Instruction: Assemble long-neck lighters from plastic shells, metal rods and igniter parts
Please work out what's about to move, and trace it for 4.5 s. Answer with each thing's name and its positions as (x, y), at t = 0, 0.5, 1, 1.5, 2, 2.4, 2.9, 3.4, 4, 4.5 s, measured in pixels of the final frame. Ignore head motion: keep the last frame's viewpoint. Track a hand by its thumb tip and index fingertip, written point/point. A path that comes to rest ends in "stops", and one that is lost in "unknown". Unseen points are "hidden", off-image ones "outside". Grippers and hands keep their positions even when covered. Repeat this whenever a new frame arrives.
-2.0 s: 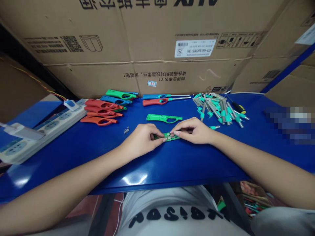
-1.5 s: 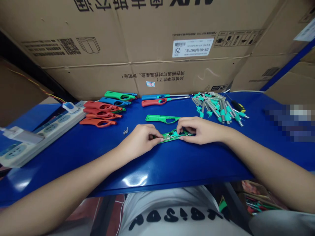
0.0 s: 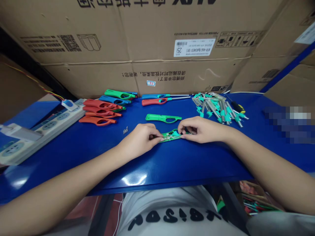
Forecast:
green lighter shell cover: (163, 118) (163, 118) (163, 118) (161, 117) (169, 118) (168, 123) (172, 113) (168, 118) stops
left hand: (161, 139)/(164, 139) (162, 139)/(165, 139) (162, 139)/(164, 139) (159, 143)/(161, 139) (160, 140)/(162, 133) (160, 130)/(165, 117) (167, 140)/(168, 136) (166, 139)/(169, 136) (166, 137)/(168, 136) (159, 124)/(162, 114)
right hand: (184, 137)/(182, 136) (185, 136)/(181, 134) (186, 134)/(184, 134) (180, 122)/(173, 118) (180, 123)/(180, 121) (179, 118)/(182, 118) (183, 111)/(185, 111) (180, 115)/(180, 115) (178, 115)/(180, 114) (180, 113)/(177, 112)

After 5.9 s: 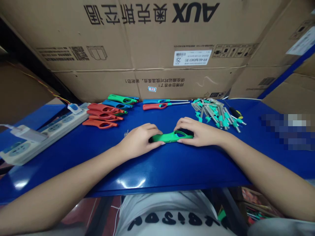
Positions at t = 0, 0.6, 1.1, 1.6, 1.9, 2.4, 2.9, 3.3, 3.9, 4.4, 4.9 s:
green lighter body with metal rod: (170, 140) (171, 140) (170, 135) (169, 128) (169, 134) (163, 126) (163, 128) (163, 129) (164, 134) (165, 135) (166, 137)
green lighter shell cover: (169, 136) (169, 137) (169, 134) (168, 127) (167, 133) (161, 126) (161, 128) (160, 129) (161, 133) (162, 133) (164, 135)
left hand: (164, 143)/(163, 137) (164, 144)/(164, 138) (164, 139)/(164, 135) (157, 131)/(157, 128) (161, 138)/(164, 132) (154, 131)/(156, 125) (157, 134)/(152, 134) (157, 134)/(152, 134) (165, 138)/(157, 138) (165, 137)/(156, 136) (164, 142)/(156, 135)
right hand: (179, 142)/(175, 134) (179, 143)/(175, 135) (179, 137)/(176, 136) (181, 131)/(181, 129) (176, 136)/(176, 132) (189, 123)/(187, 120) (182, 127)/(180, 125) (186, 127)/(181, 125) (182, 132)/(179, 132) (183, 134)/(182, 134) (180, 137)/(175, 137)

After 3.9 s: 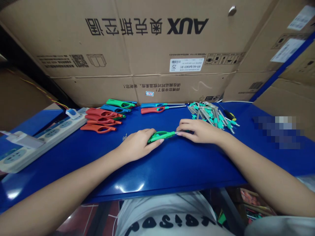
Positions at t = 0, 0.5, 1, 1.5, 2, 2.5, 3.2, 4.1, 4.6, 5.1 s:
green lighter body with metal rod: (162, 136) (163, 138) (164, 140) (164, 141) (164, 141) (163, 142) (165, 140) (166, 141) stops
green lighter shell cover: (159, 136) (160, 136) (162, 138) (162, 139) (161, 139) (161, 140) (163, 137) (164, 132) stops
left hand: (163, 141)/(155, 141) (163, 139)/(154, 139) (162, 145)/(154, 138) (162, 146)/(155, 139) (163, 146)/(153, 142) (163, 146)/(153, 142) (159, 145)/(161, 136) (154, 130)/(158, 129) (163, 144)/(165, 136) (161, 145)/(165, 139)
right hand: (179, 135)/(176, 134) (180, 137)/(179, 137) (178, 140)/(173, 140) (177, 138)/(174, 140) (177, 139)/(174, 140) (173, 143)/(173, 141) (180, 138)/(181, 140) (179, 129)/(179, 128) (187, 140)/(188, 139) (187, 139)/(189, 141)

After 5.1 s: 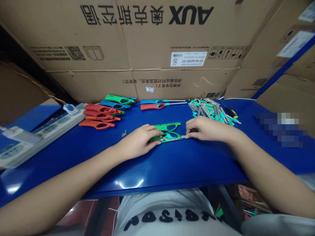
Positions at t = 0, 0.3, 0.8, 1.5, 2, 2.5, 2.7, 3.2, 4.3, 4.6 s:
left hand: (160, 142)/(165, 136) (160, 142)/(161, 137) (159, 141)/(159, 142) (159, 141)/(159, 142) (159, 141)/(159, 142) (159, 141)/(160, 140) (158, 141)/(164, 140) (158, 142)/(168, 141) (158, 142)/(158, 140) (156, 142)/(155, 142)
right hand: (187, 136)/(189, 138) (180, 140)/(180, 137) (178, 137)/(178, 140) (175, 139)/(177, 140) (175, 141)/(174, 142) (175, 137)/(174, 140) (175, 137)/(175, 141) (176, 136)/(177, 140) (184, 134)/(185, 134) (182, 137)/(187, 136)

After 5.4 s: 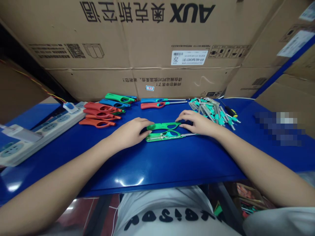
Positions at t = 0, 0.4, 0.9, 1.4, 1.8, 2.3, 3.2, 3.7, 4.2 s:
green lighter body with metal rod: (166, 136) (166, 136) (166, 137) (165, 138) (165, 138) (165, 134) (163, 131) (164, 139) (161, 140)
green lighter shell cover: (164, 126) (162, 122) (163, 133) (163, 135) (163, 135) (164, 133) (160, 131) (162, 139) (157, 142)
left hand: (151, 131)/(155, 125) (152, 127)/(156, 121) (155, 139)/(158, 131) (154, 142)/(157, 134) (153, 141)/(156, 136) (156, 138)/(154, 136) (159, 134)/(153, 138) (165, 140)/(157, 148) (169, 137)/(158, 148)
right hand: (180, 126)/(175, 123) (179, 121)/(178, 123) (180, 136)/(181, 134) (180, 139)/(183, 138) (181, 139)/(184, 137) (179, 136)/(183, 134) (184, 130)/(183, 126) (172, 139)/(173, 136) (173, 137)/(171, 133)

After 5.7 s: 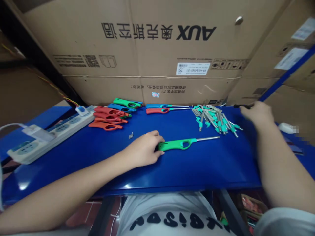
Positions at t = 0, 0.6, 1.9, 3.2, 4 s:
green lighter body with metal rod: (180, 144) (181, 151) (182, 151) (188, 143) (188, 143)
green lighter shell cover: (177, 144) (179, 150) (180, 150) (186, 143) (185, 143)
black and yellow screwdriver: (237, 106) (153, 117) (147, 123) (185, 111) (183, 114)
left hand: (162, 151)/(164, 144) (171, 158)/(173, 149) (173, 159)/(175, 149) (174, 145)/(173, 134) (171, 137)/(170, 136)
right hand: (235, 105)/(239, 107) (160, 113)/(165, 118) (152, 117)/(154, 121) (188, 93)/(187, 105) (185, 98)/(184, 107)

